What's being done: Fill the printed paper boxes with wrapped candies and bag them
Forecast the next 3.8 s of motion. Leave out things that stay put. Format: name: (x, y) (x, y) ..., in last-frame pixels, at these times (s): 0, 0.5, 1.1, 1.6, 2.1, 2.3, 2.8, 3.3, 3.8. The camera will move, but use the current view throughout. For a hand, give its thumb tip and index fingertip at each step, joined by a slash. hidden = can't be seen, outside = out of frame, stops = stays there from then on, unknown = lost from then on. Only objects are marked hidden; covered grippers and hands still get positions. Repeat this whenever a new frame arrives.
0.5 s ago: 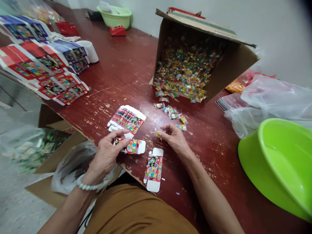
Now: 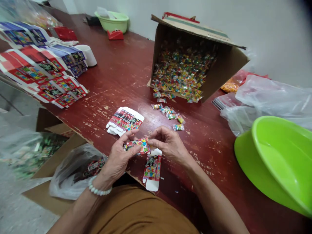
red printed paper candy box: (136, 146) (147, 155) (143, 154) (139, 152) (144, 157) stops
left hand: (143, 146)/(138, 132) (152, 158)/(154, 144) (146, 137)/(152, 139) (139, 128)/(151, 134) (144, 133)/(155, 142) (149, 140)/(156, 139) (142, 134)/(154, 139) (143, 134)/(154, 138) (145, 135)/(155, 140)
right hand: (148, 143)/(151, 141) (148, 139)/(145, 133) (153, 142)/(151, 134) (150, 145)/(149, 154) (149, 143)/(148, 140) (150, 142)/(149, 143) (151, 148)/(146, 149) (152, 144)/(151, 147) (147, 150)/(146, 149)

